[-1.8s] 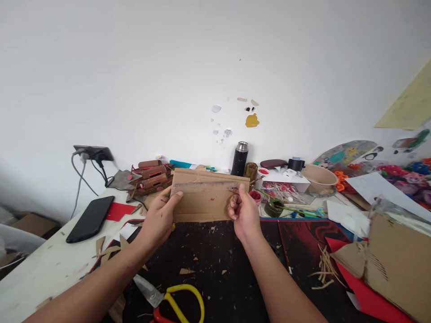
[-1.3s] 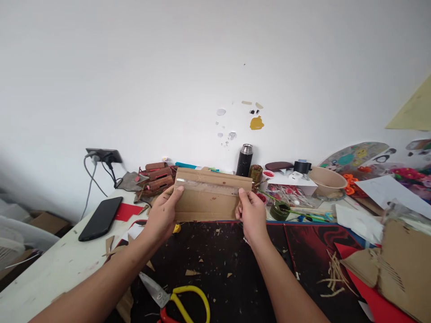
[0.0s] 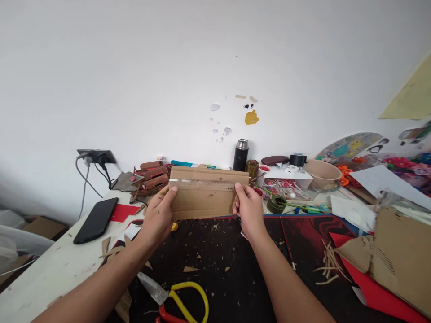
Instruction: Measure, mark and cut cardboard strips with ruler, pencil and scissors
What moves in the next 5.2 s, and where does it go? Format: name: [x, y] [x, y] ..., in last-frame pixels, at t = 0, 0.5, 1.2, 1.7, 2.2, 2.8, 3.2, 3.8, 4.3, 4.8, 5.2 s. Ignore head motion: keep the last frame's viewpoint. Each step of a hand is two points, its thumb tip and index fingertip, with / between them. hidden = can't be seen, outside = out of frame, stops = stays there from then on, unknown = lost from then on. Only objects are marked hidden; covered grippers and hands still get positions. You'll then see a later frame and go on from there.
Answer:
brown cardboard rectangle: [207, 193] [200, 185] [198, 185] [198, 186] [189, 177] [197, 191] [199, 194] [195, 185] [181, 159] [200, 171] [208, 179]
clear plastic ruler: [204, 186] [194, 177] [192, 177] [192, 177] [181, 170] [193, 182] [196, 186] [196, 188] [235, 170] [236, 175] [238, 179]
left hand: [181, 185]/[183, 182] [172, 179]/[172, 180] [171, 179]/[172, 178] [170, 180]/[170, 179] [154, 171]/[157, 172] [173, 178]/[173, 178] [177, 179]/[180, 181] [167, 173]/[170, 174] [144, 167]/[148, 168] [176, 187]/[179, 173] [186, 197]/[187, 180]
right hand: [235, 181]/[236, 195] [234, 181]/[230, 185] [221, 190]/[220, 181] [223, 188]/[225, 178] [236, 180]/[234, 182] [227, 188]/[225, 183] [216, 200]/[216, 190] [216, 198]/[221, 202] [218, 190]/[222, 198] [218, 190]/[220, 194] [221, 189]/[222, 192]

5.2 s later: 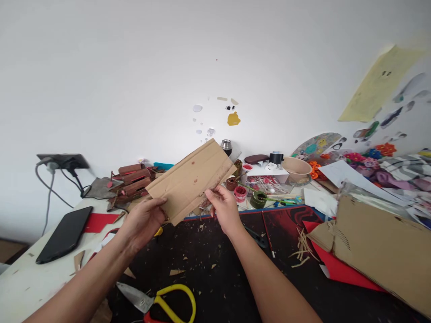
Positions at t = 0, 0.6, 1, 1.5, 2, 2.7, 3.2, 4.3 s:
brown cardboard rectangle: [192, 180] [180, 203] [174, 216] [189, 214] [192, 211] [193, 206] [176, 211] [165, 201]
clear plastic ruler: [221, 179] [212, 174] [202, 178] [210, 177] [213, 176] [218, 174] [215, 176] [207, 179]
left hand: [170, 199]/[171, 182] [154, 182]/[161, 183] [156, 186]/[155, 193] [165, 191]/[167, 197] [168, 197]/[170, 200] [173, 204]/[167, 209] [163, 189]/[162, 194] [148, 178]/[153, 179]
right hand: [205, 189]/[207, 192] [199, 196]/[201, 201] [190, 204]/[197, 209] [200, 193]/[204, 198] [202, 191]/[206, 197] [206, 189]/[207, 193] [203, 190]/[206, 196] [194, 198]/[197, 203]

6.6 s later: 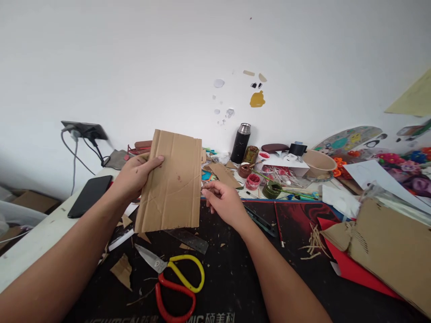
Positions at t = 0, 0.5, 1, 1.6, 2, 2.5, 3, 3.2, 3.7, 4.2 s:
brown cardboard rectangle: [172, 181] [175, 183] [174, 183] [173, 185] [174, 187] [170, 190] [180, 195] [181, 194] [178, 190] [181, 189]
left hand: [164, 154]/[166, 158] [171, 159]/[170, 162] [170, 157]/[169, 161] [167, 158]/[169, 161] [168, 159]/[172, 164] [168, 161]/[174, 170] [179, 163]/[180, 172] [178, 162]/[180, 171] [177, 158]/[179, 168] [177, 158]/[179, 167]
right hand: [202, 191]/[200, 192] [204, 196]/[202, 198] [204, 194]/[203, 198] [200, 191]/[203, 194] [197, 192]/[198, 197] [193, 192]/[194, 199] [207, 183]/[204, 198] [205, 183]/[203, 197] [203, 189]/[195, 202] [206, 184]/[199, 200]

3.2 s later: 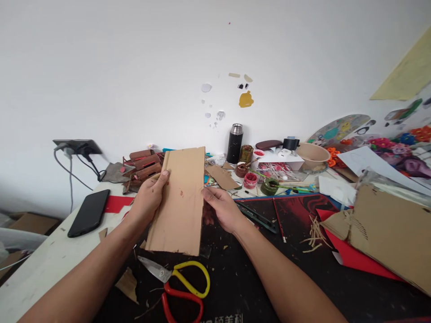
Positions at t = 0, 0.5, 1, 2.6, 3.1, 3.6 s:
brown cardboard rectangle: [178, 201] [176, 198] [178, 196] hidden [161, 174] [162, 170]
clear plastic ruler: [204, 250] [204, 250] [204, 250] [171, 241] [173, 235] [204, 197]
right hand: [201, 189]/[201, 202] [199, 195]/[194, 207] [202, 189]/[198, 205] [181, 256]/[186, 238] [179, 243]/[186, 241] [200, 189]/[205, 196]

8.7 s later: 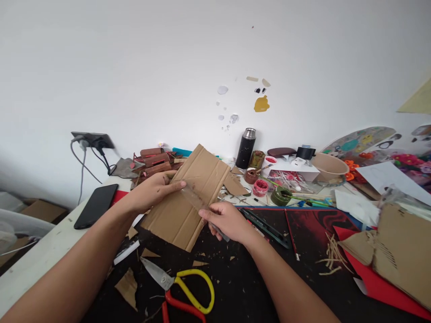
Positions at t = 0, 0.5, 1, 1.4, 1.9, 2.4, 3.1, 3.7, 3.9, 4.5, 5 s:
brown cardboard rectangle: [188, 197] [183, 181] [191, 193] [197, 198] [197, 221] [204, 221] [203, 228] stops
clear plastic ruler: [204, 212] [198, 181] [202, 185] [213, 184] [216, 192] [216, 189] [218, 186] stops
left hand: [192, 186]/[192, 182] [179, 165]/[180, 166] [191, 179]/[189, 176] [194, 176]/[195, 176] [196, 182]/[198, 178] [204, 191]/[201, 181] [201, 184]/[203, 182] [199, 181]/[197, 186] [200, 183]/[200, 186] [198, 179]/[200, 180] [198, 180]/[200, 183]
right hand: [195, 211]/[209, 223] [216, 187]/[219, 199] [222, 184]/[226, 193] [228, 181]/[225, 193] [217, 188]/[214, 181] [223, 183]/[217, 188] [229, 180]/[218, 190] [229, 181]/[218, 186] [232, 179]/[220, 188] [231, 179]/[221, 185] [231, 180]/[219, 190]

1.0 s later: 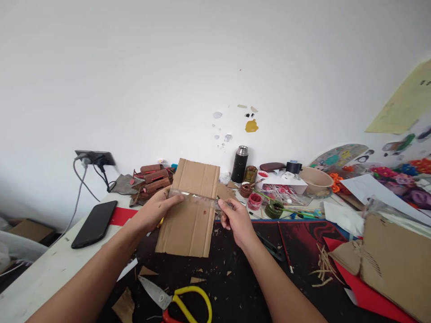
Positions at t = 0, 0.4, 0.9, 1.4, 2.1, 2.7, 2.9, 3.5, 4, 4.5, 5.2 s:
brown cardboard rectangle: [190, 207] [196, 212] [196, 234] [202, 234] [201, 241] stops
clear plastic ruler: [200, 200] [210, 198] [213, 206] [213, 203] [214, 200] stops
left hand: [190, 194]/[188, 191] [193, 192]/[194, 192] [195, 197]/[196, 193] [202, 205]/[199, 196] [199, 199]/[200, 197] [198, 196]/[196, 201] [199, 198]/[198, 200] [197, 194]/[198, 195] [196, 195]/[198, 198] [195, 197]/[195, 204] [196, 196]/[197, 205]
right hand: [218, 198]/[222, 207] [223, 196]/[221, 207] [213, 203]/[211, 196] [219, 197]/[214, 202] [224, 194]/[214, 204] [224, 195]/[215, 201] [226, 193]/[217, 202] [226, 194]/[217, 199] [225, 194]/[215, 204] stops

